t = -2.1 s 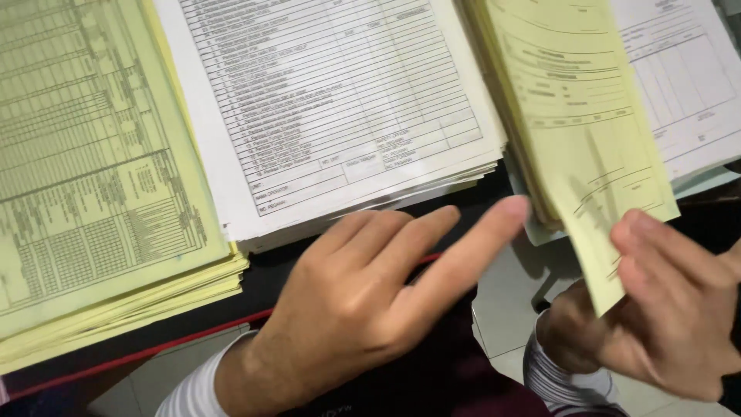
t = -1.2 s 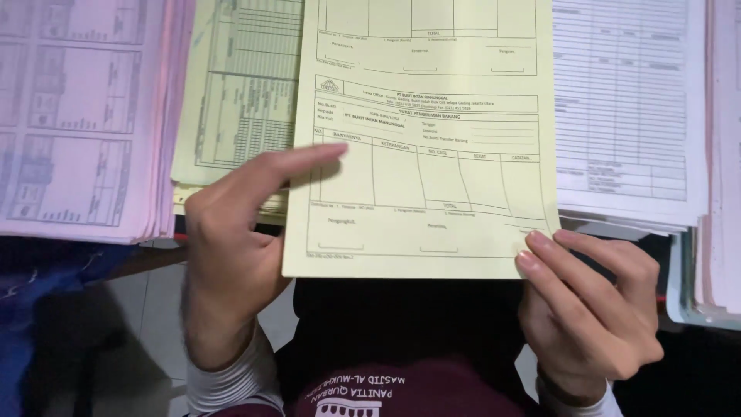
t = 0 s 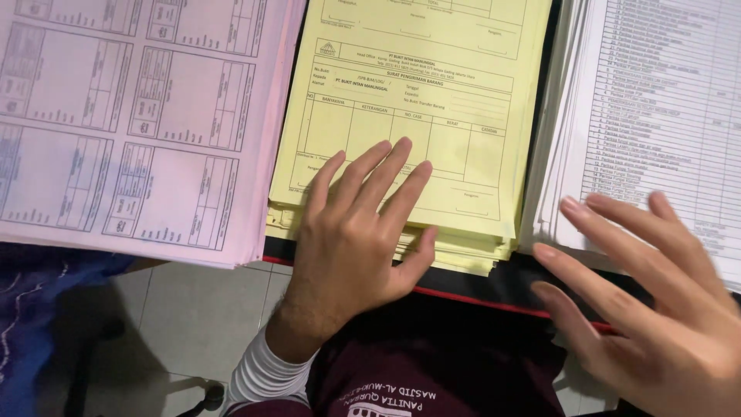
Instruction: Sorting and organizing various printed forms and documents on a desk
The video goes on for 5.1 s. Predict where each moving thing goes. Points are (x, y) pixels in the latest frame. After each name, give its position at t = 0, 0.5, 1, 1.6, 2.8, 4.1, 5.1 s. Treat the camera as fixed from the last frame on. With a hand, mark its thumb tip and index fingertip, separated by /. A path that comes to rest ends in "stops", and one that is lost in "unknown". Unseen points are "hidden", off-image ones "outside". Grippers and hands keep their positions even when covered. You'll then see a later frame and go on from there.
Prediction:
yellow delivery note form (PT Bukit Intan): (415, 70) (411, 70) (415, 67) (416, 67) (411, 75) (413, 74) (396, 84)
right hand: (539, 277)/(544, 253) (498, 227)/(472, 162) (450, 190)/(410, 30) (441, 162)/outside (430, 127)/outside (421, 136)/outside (518, 200)/(511, 104)

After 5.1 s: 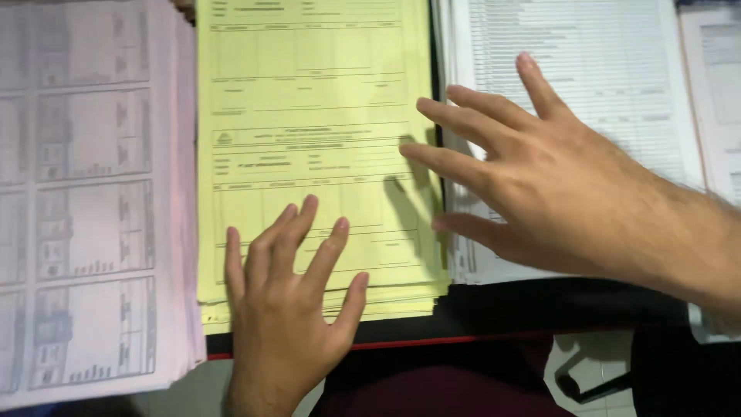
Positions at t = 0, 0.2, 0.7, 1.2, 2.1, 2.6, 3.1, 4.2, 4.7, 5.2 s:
white warehouse material request form: (716, 116) (716, 116) (716, 116) (716, 116) (716, 116) (716, 116) (716, 116) outside outside outside
left hand: (365, 277)/(347, 224) (364, 278)/(348, 231) (607, 306)/(617, 303) (661, 277)/(678, 285) (656, 280)/(667, 290) (697, 303)/(701, 306) outside outside outside outside
right hand: (440, 236)/(407, 150) (565, 293)/(549, 192) outside (740, 291)/outside outside outside outside outside outside outside

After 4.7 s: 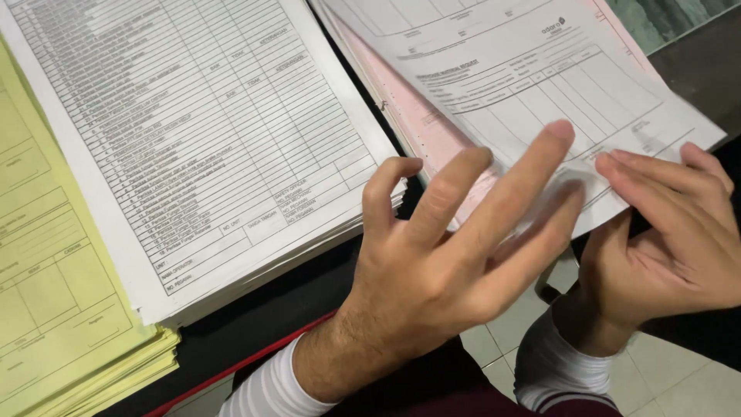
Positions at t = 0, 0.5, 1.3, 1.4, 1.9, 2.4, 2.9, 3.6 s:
white warehouse material request form: (509, 70) (355, 108) (193, 114) (190, 111) (187, 104) (173, 114) (173, 101) (207, 104)
left hand: (568, 215)/(551, 188) (324, 295)/(321, 286) (181, 306)/(145, 277) (195, 298)/(147, 270) (180, 283)/(144, 262) (200, 287)/(154, 249) (258, 294)/(210, 243) (284, 322)/(245, 256)
right hand: (611, 161)/(599, 175) (554, 199)/(519, 206) (345, 209)/(309, 221) (339, 206)/(306, 213) (317, 224)/(306, 216) (325, 270)/(273, 209) (207, 206)/(151, 157) (159, 105)/outside

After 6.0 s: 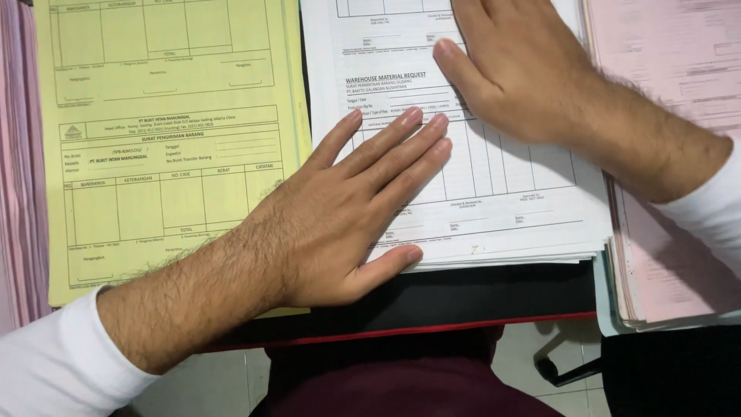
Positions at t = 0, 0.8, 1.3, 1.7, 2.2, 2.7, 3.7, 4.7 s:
pink printed form: (677, 81) (677, 81) (677, 81) outside outside outside (179, 214) outside
left hand: (422, 253)/(449, 146) (454, 250)/(479, 167) (670, 294)/outside (662, 219)/outside (625, 207)/(635, 225) outside outside outside

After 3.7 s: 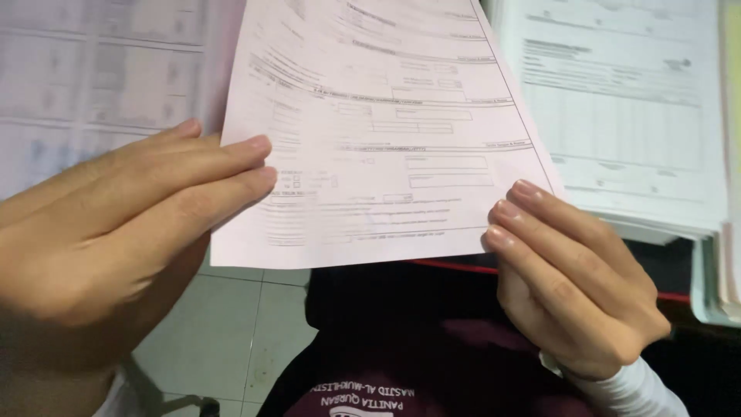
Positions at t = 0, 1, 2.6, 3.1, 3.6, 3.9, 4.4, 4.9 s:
pink printed form: (376, 104) (72, 76) (125, 86) (165, 81) (167, 84) (153, 78) stops
left hand: (212, 169)/(267, 176) outside (97, 161)/(50, 167) (144, 178)/(56, 87) (184, 199)/(23, 106) (205, 208)/(50, 103) (179, 213)/(105, 115) (236, 182)/(217, 124)
right hand: (509, 216)/(496, 227) (49, 236)/(46, 215) unknown

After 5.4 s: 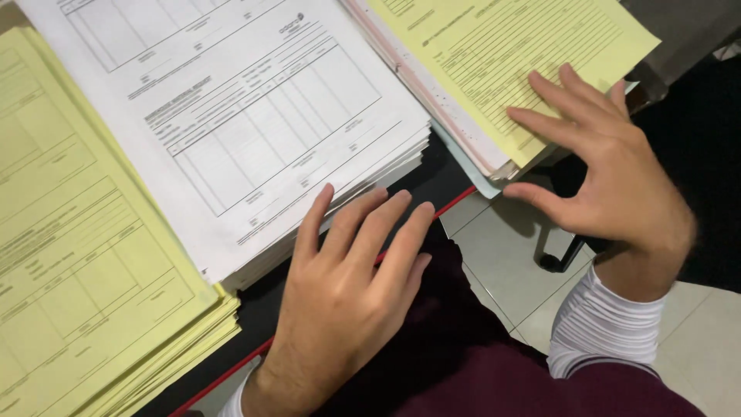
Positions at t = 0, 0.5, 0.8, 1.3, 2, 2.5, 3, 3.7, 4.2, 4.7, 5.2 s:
yellow ship activity report form (PT Kartika): (509, 41) (499, 36) (450, 64) (242, 143) (11, 285) outside outside (1, 260) outside outside outside
left hand: (418, 241)/(425, 213) (467, 194)/(497, 164) (469, 177)/(478, 174) (160, 319)/(201, 305) outside/(77, 394) (113, 359)/(82, 336) (140, 348)/(74, 334) (150, 349)/(90, 331) (158, 348)/(93, 333) (151, 361)/(95, 341) (140, 362)/(95, 340)
right hand: (510, 188)/(509, 116) (575, 122)/(538, 134) (531, 172)/(507, 190) (444, 185)/(400, 187) (118, 346)/(111, 343) (144, 305)/(91, 323) (169, 282)/(106, 300) (49, 287)/outside unknown

